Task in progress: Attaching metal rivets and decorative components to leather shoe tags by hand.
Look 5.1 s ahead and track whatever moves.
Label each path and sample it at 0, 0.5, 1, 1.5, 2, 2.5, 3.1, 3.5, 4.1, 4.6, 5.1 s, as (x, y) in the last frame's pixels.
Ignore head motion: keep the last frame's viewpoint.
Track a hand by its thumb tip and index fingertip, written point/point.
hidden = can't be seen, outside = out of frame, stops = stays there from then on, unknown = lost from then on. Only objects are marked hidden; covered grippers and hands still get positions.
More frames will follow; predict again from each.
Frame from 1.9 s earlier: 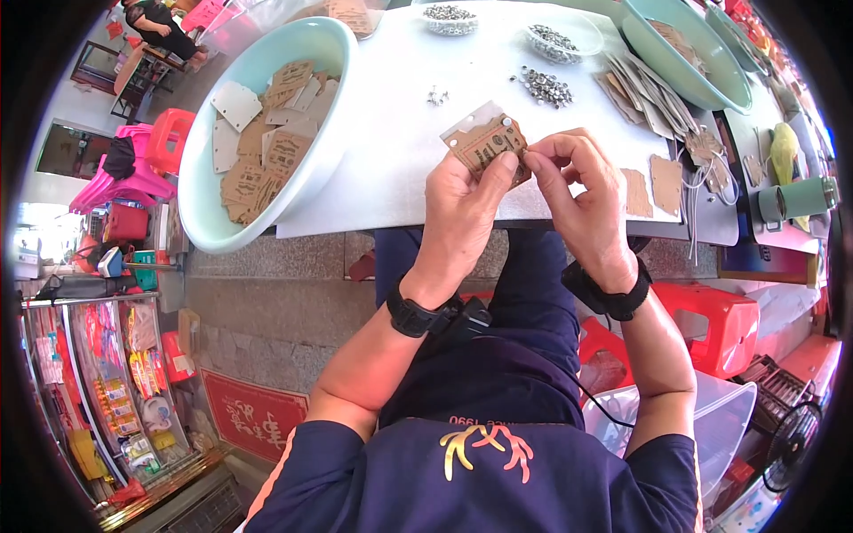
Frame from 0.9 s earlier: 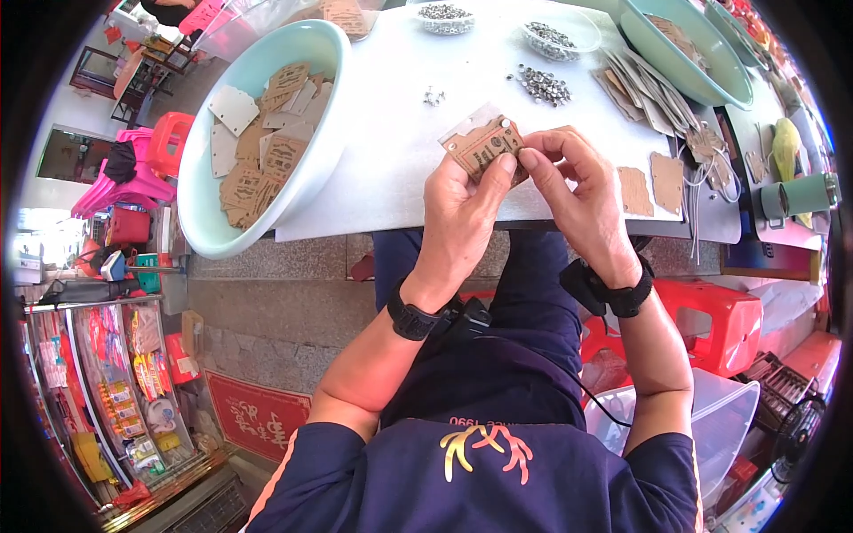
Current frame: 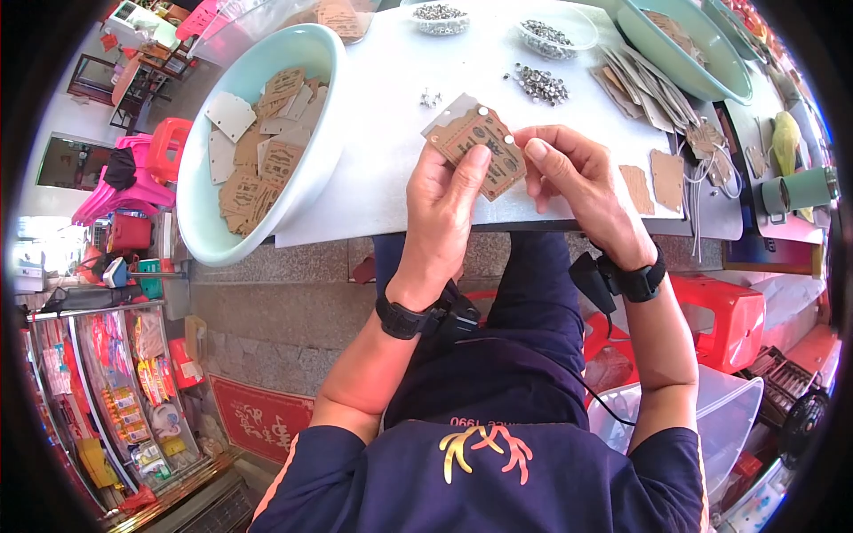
brown printed leather tag with grey backing: (476, 144) (462, 148) (395, 183) (411, 186) (412, 185) (401, 178) (439, 147) (445, 146) (442, 138) (452, 137) (458, 137)
left hand: (480, 148)/(484, 123) (484, 170)/(475, 135) (434, 209)/(421, 178) (445, 214)/(436, 181) (445, 215)/(437, 184) (436, 204)/(431, 178) (473, 180)/(470, 154) (481, 182)/(478, 154) (479, 171)/(477, 146) (476, 168)/(484, 149) (486, 175)/(493, 153)
right hand: (534, 145)/(515, 153) (519, 156)/(513, 177) (462, 164)/(462, 169) (459, 79)/(460, 75) (434, 82)/(439, 79) (458, 95)/(461, 89) (497, 168)/(489, 175) (511, 170)/(499, 181) (512, 155)/(492, 170) (516, 158)/(500, 176) (522, 163)/(507, 181)

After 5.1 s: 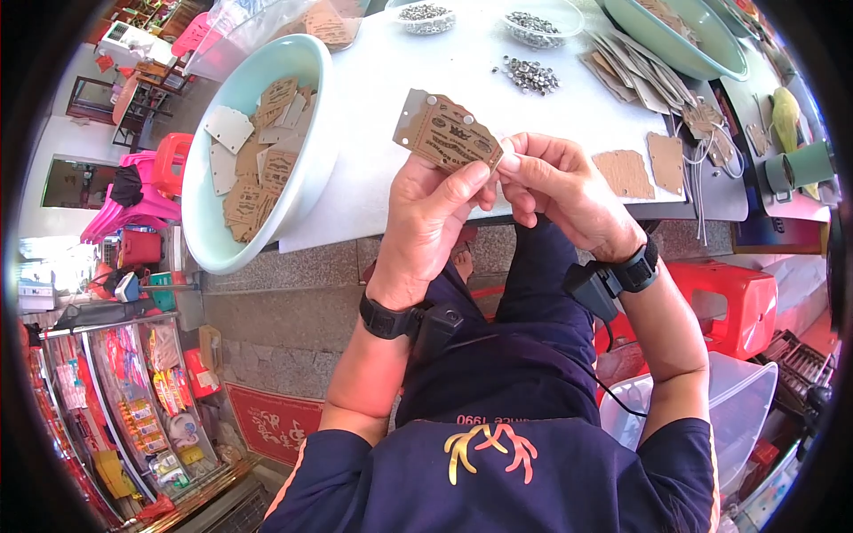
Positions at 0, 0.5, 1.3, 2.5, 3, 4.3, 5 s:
brown printed leather tag with grey backing: (446, 133) (444, 132) (451, 128) (420, 162) (421, 178) (465, 126) (459, 126)
small metal rivet post: hidden hidden hidden (451, 211) (449, 229) (512, 170) hidden
left hand: (477, 168)/(483, 146) (477, 168)/(475, 142) (484, 162)/(480, 137) (440, 189)/(442, 169) (421, 222)/(435, 190) (495, 167)/(480, 124) (497, 161)/(501, 147)
right hand: (512, 154)/(498, 173) (511, 155)/(502, 172) (515, 150)/(499, 159) (465, 217)/(473, 205) (458, 233)/(471, 215) (528, 167)/(511, 164) (530, 143)/(513, 160)

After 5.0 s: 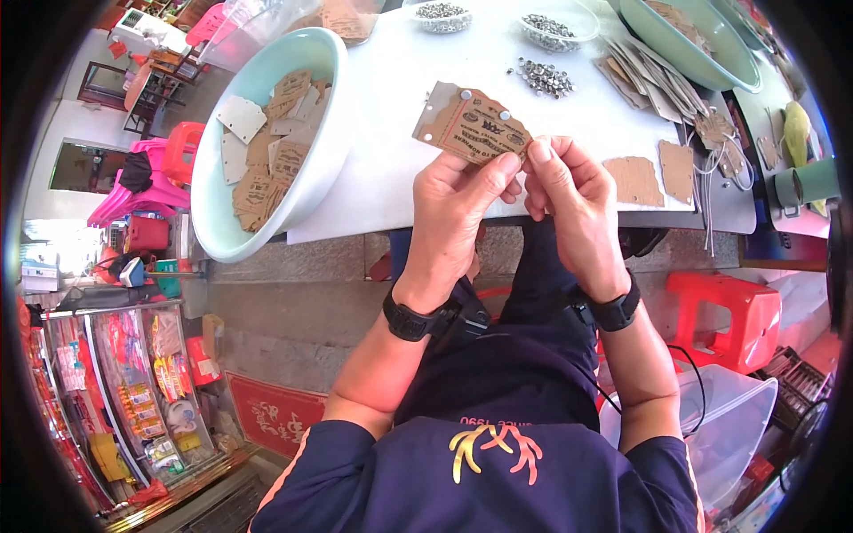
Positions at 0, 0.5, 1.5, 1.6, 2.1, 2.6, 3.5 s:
brown printed leather tag with grey backing: (472, 125) (456, 130) (438, 139) (436, 139) (436, 137) (434, 130) (438, 130)
small silver rivet cap: hidden hidden hidden hidden hidden (536, 141) (518, 144)
left hand: (509, 161)/(514, 148) (493, 157)/(503, 147) (462, 172)/(473, 166) (462, 172)/(473, 166) (464, 173)/(476, 160) (466, 161)/(472, 154) (471, 154)/(477, 153)
right hand: (543, 145)/(525, 161) (527, 148)/(520, 156) (530, 59)/(537, 60) (529, 61)/(531, 62) (527, 73)/(532, 70) (552, 146)/(554, 137) (530, 150)/(532, 150)

